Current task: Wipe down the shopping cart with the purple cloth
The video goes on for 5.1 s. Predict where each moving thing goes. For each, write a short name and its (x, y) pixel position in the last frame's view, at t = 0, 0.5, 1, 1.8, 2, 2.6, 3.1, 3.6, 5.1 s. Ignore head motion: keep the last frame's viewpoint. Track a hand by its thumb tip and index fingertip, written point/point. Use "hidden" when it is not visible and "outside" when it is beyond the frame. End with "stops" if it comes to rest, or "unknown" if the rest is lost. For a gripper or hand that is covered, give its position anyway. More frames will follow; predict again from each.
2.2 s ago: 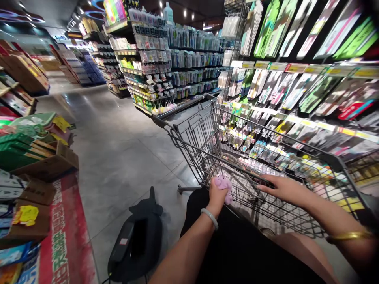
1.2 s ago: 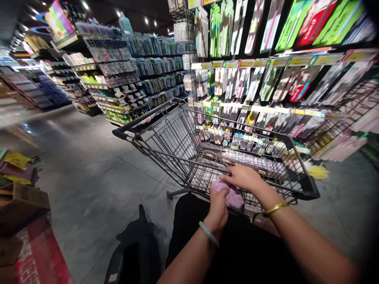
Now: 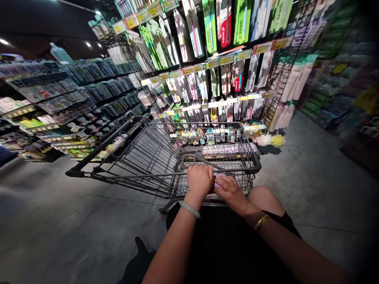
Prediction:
metal shopping cart: (181, 160) (182, 163) (181, 163) (180, 165) (179, 165) (177, 165) (177, 165) (179, 166) (178, 171)
purple cloth: (219, 181) (231, 180) (216, 181) (214, 173) (214, 172) (214, 175) (217, 183) (227, 195) (216, 178)
left hand: (212, 167)/(209, 175) (211, 168)/(209, 175) (208, 170)/(207, 177) (206, 173)/(205, 180) (206, 173)/(205, 180) (201, 174)/(200, 181) (206, 177)/(208, 181) (217, 184)/(214, 191) (228, 204)/(214, 208)
right hand: (218, 190)/(211, 190) (232, 188)/(226, 190) (223, 173)/(217, 174) (214, 173)/(214, 173) (217, 175)/(216, 174) (219, 178)/(215, 178) (218, 191)/(214, 194) (237, 195)/(227, 194) (225, 185)/(217, 187)

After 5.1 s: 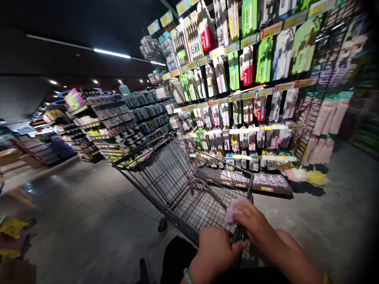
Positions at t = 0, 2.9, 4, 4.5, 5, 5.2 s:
metal shopping cart: (195, 193) (203, 212) (180, 221) (178, 213) (176, 217) (173, 221)
purple cloth: (233, 210) (227, 258) (199, 264) (203, 260) (191, 263) (186, 264)
left hand: (245, 245)/(230, 246) outside outside (168, 275)/outside (163, 271)/outside (155, 267)/(152, 282)
right hand: (243, 221)/(233, 221) (221, 248)/(228, 252) (201, 275)/(201, 278) (206, 266)/(210, 268) unknown

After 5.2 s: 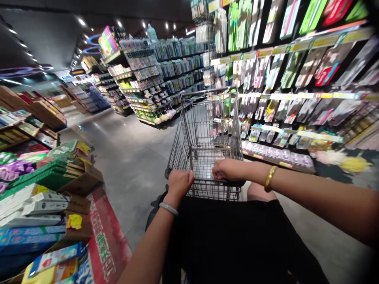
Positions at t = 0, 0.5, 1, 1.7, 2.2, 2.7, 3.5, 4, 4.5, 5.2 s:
metal shopping cart: (207, 148) (205, 143) (203, 144) (212, 149) (216, 149) (229, 148) (235, 146) (243, 148) (244, 146) (246, 141)
purple cloth: (216, 174) (221, 166) (223, 147) (218, 153) (204, 163) (186, 175) (222, 160) (205, 163) (202, 157) (232, 149)
left hand: (192, 171)/(189, 179) (218, 171)/(217, 170) (220, 177)/(218, 184) (196, 185)/(197, 192) (189, 180)/(188, 191) (184, 172)/(187, 176) (206, 174)/(198, 185) (195, 167)/(189, 175) (188, 159)/(184, 167) (185, 154)/(181, 162)
right hand: (221, 177)/(220, 179) (223, 165)/(221, 166) (223, 151)/(224, 151) (220, 156)/(221, 158) (218, 161)/(219, 163) (193, 178)/(194, 176) (227, 158)/(227, 159) (208, 161)/(208, 162) (203, 156)/(202, 155) (231, 156)/(229, 149)

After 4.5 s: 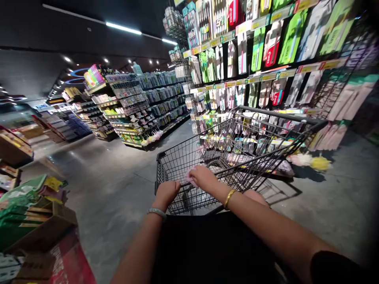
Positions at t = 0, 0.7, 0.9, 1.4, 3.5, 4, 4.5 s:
purple cloth: (191, 178) (218, 166) (195, 172) (221, 164) (244, 159) (246, 156) (249, 152)
left hand: (178, 182)/(175, 191) (175, 177)/(171, 186) (186, 173)/(184, 177) (189, 170)/(187, 178) unknown
right hand: (192, 177)/(191, 176) (218, 173)/(215, 166) (200, 177)/(197, 170) (218, 171)/(218, 164) (242, 163)/(245, 162) unknown

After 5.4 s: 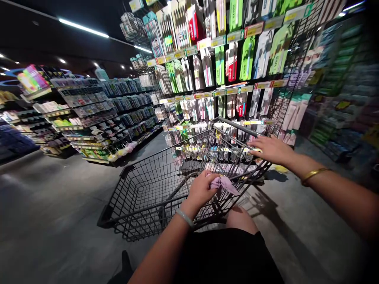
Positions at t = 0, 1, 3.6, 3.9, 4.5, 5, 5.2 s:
purple cloth: (224, 184) (225, 170) (191, 183) (202, 179) (192, 190) (192, 193) (178, 191)
left hand: (216, 187)/(221, 177) (218, 166)/(218, 165) (199, 190)/(191, 191) (207, 185)/(199, 186) (196, 196)/(190, 188) (183, 187)/(182, 194) (176, 187)/(177, 193)
right hand: (251, 148)/(249, 143) (231, 162)/(232, 155) (239, 164)/(234, 160) (240, 161)/(239, 157) (197, 182)/(202, 187) (201, 184)/(206, 187) (201, 183)/(206, 185)

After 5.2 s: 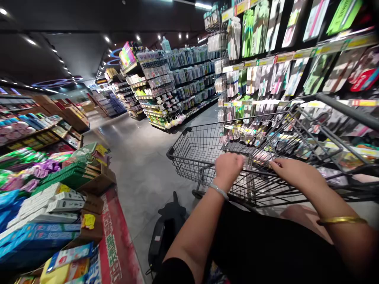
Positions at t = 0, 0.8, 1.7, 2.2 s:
purple cloth: (243, 160) (222, 159) (195, 159) (182, 158)
left hand: (244, 156)/(240, 162) (212, 165)/(219, 156) unknown
right hand: (271, 161)/(273, 165) (275, 161)/(277, 164) (281, 163)/(287, 164) (282, 162)/(287, 164)

